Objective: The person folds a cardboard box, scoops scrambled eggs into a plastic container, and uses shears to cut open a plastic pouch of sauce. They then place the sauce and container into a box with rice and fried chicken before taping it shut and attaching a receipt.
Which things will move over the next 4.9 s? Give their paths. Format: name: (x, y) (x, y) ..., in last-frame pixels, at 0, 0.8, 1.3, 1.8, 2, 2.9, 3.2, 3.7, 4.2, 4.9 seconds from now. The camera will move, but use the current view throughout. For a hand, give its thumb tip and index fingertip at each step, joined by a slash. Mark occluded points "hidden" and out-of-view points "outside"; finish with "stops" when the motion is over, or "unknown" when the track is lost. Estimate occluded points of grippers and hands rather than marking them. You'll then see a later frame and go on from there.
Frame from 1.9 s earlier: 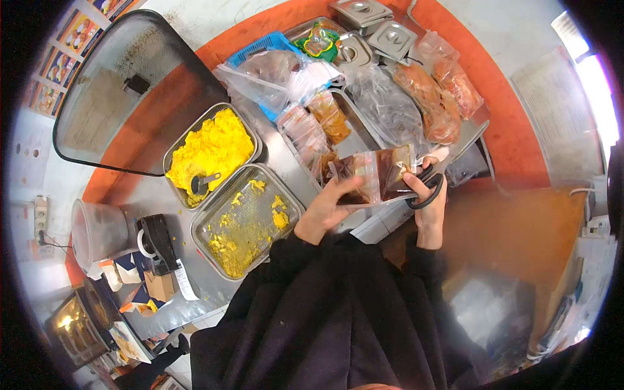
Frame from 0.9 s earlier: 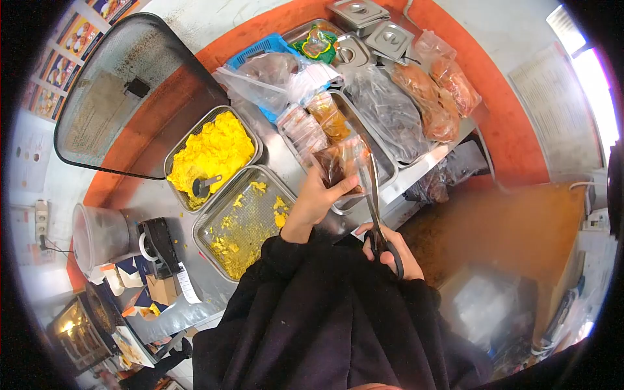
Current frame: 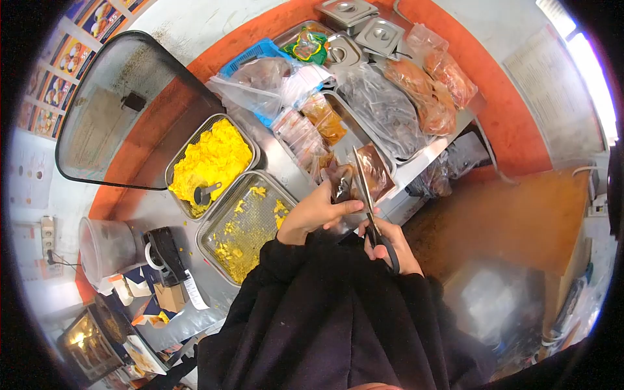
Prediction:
black-handled shears: (371, 214) (375, 205) (372, 202) (369, 199) (373, 199) (371, 201) (375, 200) (375, 198) (372, 205) (366, 208)
dark brown sauce pouch: (340, 182) (341, 175) (341, 180) (343, 181) (346, 182) (347, 192) (350, 198) (353, 203) (353, 200) (346, 201)
left hand: (360, 203)/(359, 175) (361, 177)/(352, 161) (361, 185)/(351, 165) (360, 185)/(347, 164) (364, 187)/(354, 170) (352, 167)/(346, 157) (355, 171)/(353, 169) (358, 180)/(357, 182) (354, 176)/(347, 167) (351, 184)/(349, 177)
right hand: (377, 249)/(365, 233) (406, 241)/(363, 230) (405, 236)/(360, 225) (397, 223)/(354, 218) (402, 222)/(355, 215) (399, 235)/(352, 216) (394, 226)/(353, 208) (404, 228)/(356, 208) (399, 226)/(352, 214) (372, 239)/(360, 198)

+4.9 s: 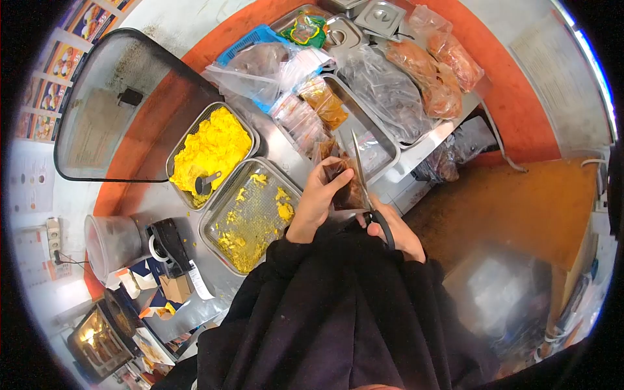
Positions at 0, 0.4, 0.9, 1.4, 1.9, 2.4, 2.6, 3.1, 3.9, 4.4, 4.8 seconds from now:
black-handled shears: (367, 195) (372, 199) (363, 205) (362, 198) (362, 190) (361, 161) (356, 151) (380, 143) (389, 101) hidden hidden
dark brown sauce pouch: (345, 188) (352, 187) (331, 177) (335, 181) (336, 181) (339, 167) (337, 164) (349, 150) (348, 139) (299, 199) (225, 346)
brown sauce pouch: hidden hidden hidden hidden hidden hidden hidden hidden hidden (328, 157) (217, 246)
left hand: (350, 170)/(348, 163) (356, 168)/(354, 164) (333, 154)/(328, 149) (348, 165)/(337, 160) (352, 167)/(343, 163) (353, 151)/(345, 150) (342, 136)/(338, 140) (355, 130)/(348, 125) (350, 121)/(344, 127) (265, 217)/(263, 213) (213, 364)/(211, 359)
right hand: (372, 229)/(360, 184) (392, 228)/(354, 196) (395, 229)/(342, 207) (379, 230)/(354, 221) (371, 214)/(357, 208) (371, 171)/(356, 181) (366, 160)/(354, 173) (406, 143)/(373, 163) (404, 113)/(407, 94) (301, 174)/(291, 167) (193, 313)/(185, 302)

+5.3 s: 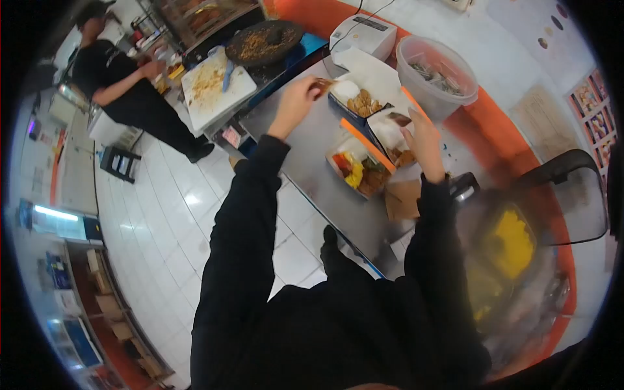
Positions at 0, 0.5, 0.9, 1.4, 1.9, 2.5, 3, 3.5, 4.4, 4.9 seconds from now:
dark brown sauce pouch: (320, 88) (369, 94) stops
red pen: (444, 265) (444, 265) (448, 263) (437, 286) (399, 265) (402, 269) (416, 266) (410, 257) (431, 250) (431, 250)
orange Mang Katsu box with egg, rice and chicken: (359, 164) (359, 164) (359, 164) (359, 164) (359, 164) (359, 164) (359, 164) (359, 164) (358, 156) (344, 158)
left hand: (320, 88)/(319, 79) (368, 70)/(373, 66) (379, 252)/(394, 250) (388, 256)/(400, 246) (386, 252)/(396, 246) (386, 250)/(396, 246) (383, 251)/(396, 245) (385, 250)/(396, 245) (338, 110)/(347, 110) (328, 129)/(338, 124)
right hand: (406, 123)/(411, 109) (444, 245)/(448, 243) (439, 265)/(450, 265) (447, 264)/(443, 269) (410, 244)/(413, 245) (408, 246)/(410, 246) (418, 246)/(421, 247) (414, 242)/(415, 243) (394, 155)/(398, 148) (370, 161)/(374, 152)

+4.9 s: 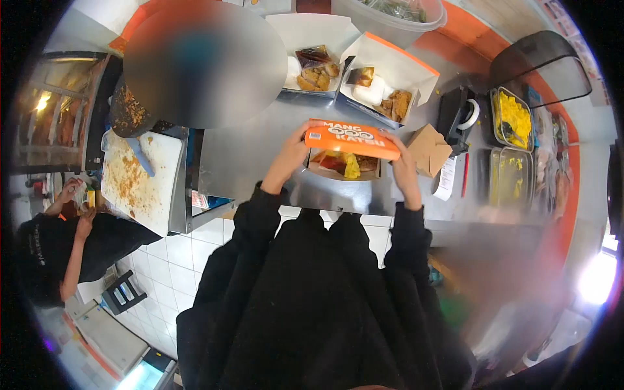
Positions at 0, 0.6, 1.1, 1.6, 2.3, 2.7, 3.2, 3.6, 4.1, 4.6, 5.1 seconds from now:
brown sauce pouch: (361, 76) (361, 76) (361, 76) (361, 76) (361, 76) (361, 76) (361, 76) (380, 75) (322, 139) (323, 138) hidden
orange Mang Katsu box with rice and chicken: (385, 84) (385, 84) (385, 84) (385, 84) (385, 84) (385, 84) (384, 85) (397, 81) (348, 144) (350, 143) (361, 147)
small brown cardboard box: (428, 150) (428, 150) (428, 150) (428, 150) (428, 150) (428, 150) (428, 150) (428, 150) (428, 150) (415, 138) (420, 135)
left hand: (318, 139)/(322, 122) (326, 168)/(335, 153) (360, 175)/(364, 169) (363, 177)/(364, 174) (358, 179)/(362, 174) (358, 181)/(362, 174) (363, 98)/(346, 96) (367, 77)/(364, 77) (321, 140)/(307, 146) (313, 113)/(306, 98) (319, 142)/(336, 125)
right hand: (392, 146)/(386, 131) (363, 179)/(364, 154) (477, 137)/(477, 138) (469, 148)/(466, 147) (365, 181)/(366, 176) (361, 179)/(388, 162) (409, 106)/(416, 114) (435, 103)/(436, 109) (401, 158)/(405, 164) (429, 144)/(431, 126) (410, 150)/(403, 131)

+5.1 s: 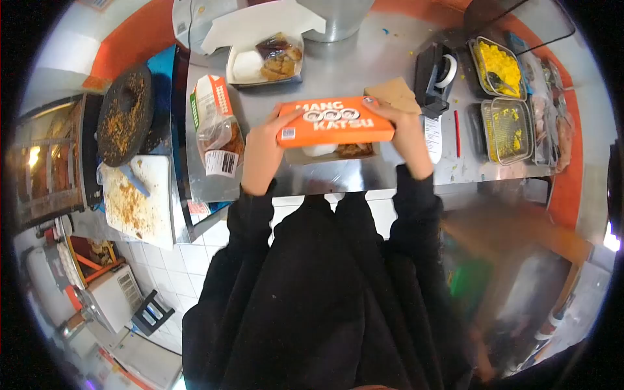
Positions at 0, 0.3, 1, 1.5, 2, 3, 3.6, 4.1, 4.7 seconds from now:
dark brown sauce pouch: (274, 46) (274, 46) (274, 46) (274, 46) (274, 46) (274, 46) (283, 36) (372, 113) hidden
orange Mang Katsu box with rice and chicken: (334, 125) (333, 132) (335, 131) (347, 124) (340, 128) (293, 127) stops
orange Mang Katsu box with white flaps, rice and chicken: (264, 49) (264, 49) (264, 49) (264, 49) (264, 49) (264, 52) (274, 44) (351, 112) (358, 120)
left hand: (283, 129)/(298, 109) (295, 132)/(300, 110) (316, 162)/(319, 140) (342, 159)/(342, 154) (337, 158)/(343, 150) (228, 59)/(224, 62) (220, 60)/(215, 58) (304, 134)/(293, 133) (329, 141)/(341, 116)
right hand: (382, 118)/(370, 99) (370, 133)/(370, 108) (362, 160)/(356, 136) (447, 98)/(440, 103) (440, 127)/(437, 126) (292, 59)/(309, 65) (332, 55)/(338, 70) (408, 113)/(410, 126) (399, 122)/(393, 97)

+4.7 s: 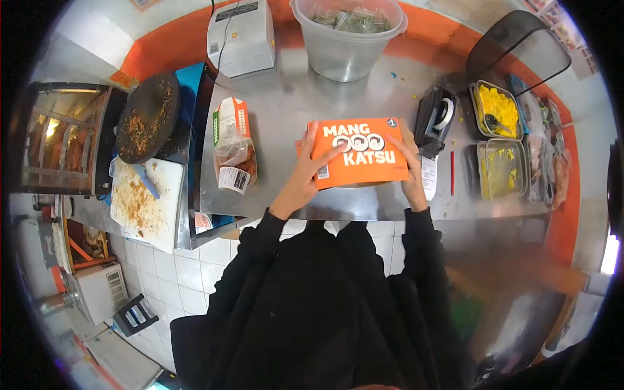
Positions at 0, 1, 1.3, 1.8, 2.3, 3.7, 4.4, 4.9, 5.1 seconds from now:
white paper receipt: (429, 176) (429, 176) (429, 176) (429, 176) (429, 176) (429, 176) (453, 180) (480, 175) (397, 155)
left hand: (332, 168)/(345, 147) (323, 171)/(333, 155) (329, 176)/(333, 156) (354, 173)/(357, 167) (353, 174)/(358, 168) (366, 176)/(369, 164) (427, 186)/(422, 179) (462, 178)/(457, 153) (381, 159)/(360, 127)
right hand: (393, 156)/(389, 135) (398, 171)/(388, 153) (393, 175)/(387, 154) (438, 131)/(433, 135) (442, 152)/(438, 155) (377, 175)/(396, 148) (441, 157)/(438, 160) (488, 152)/(484, 148) (437, 141)/(432, 136)

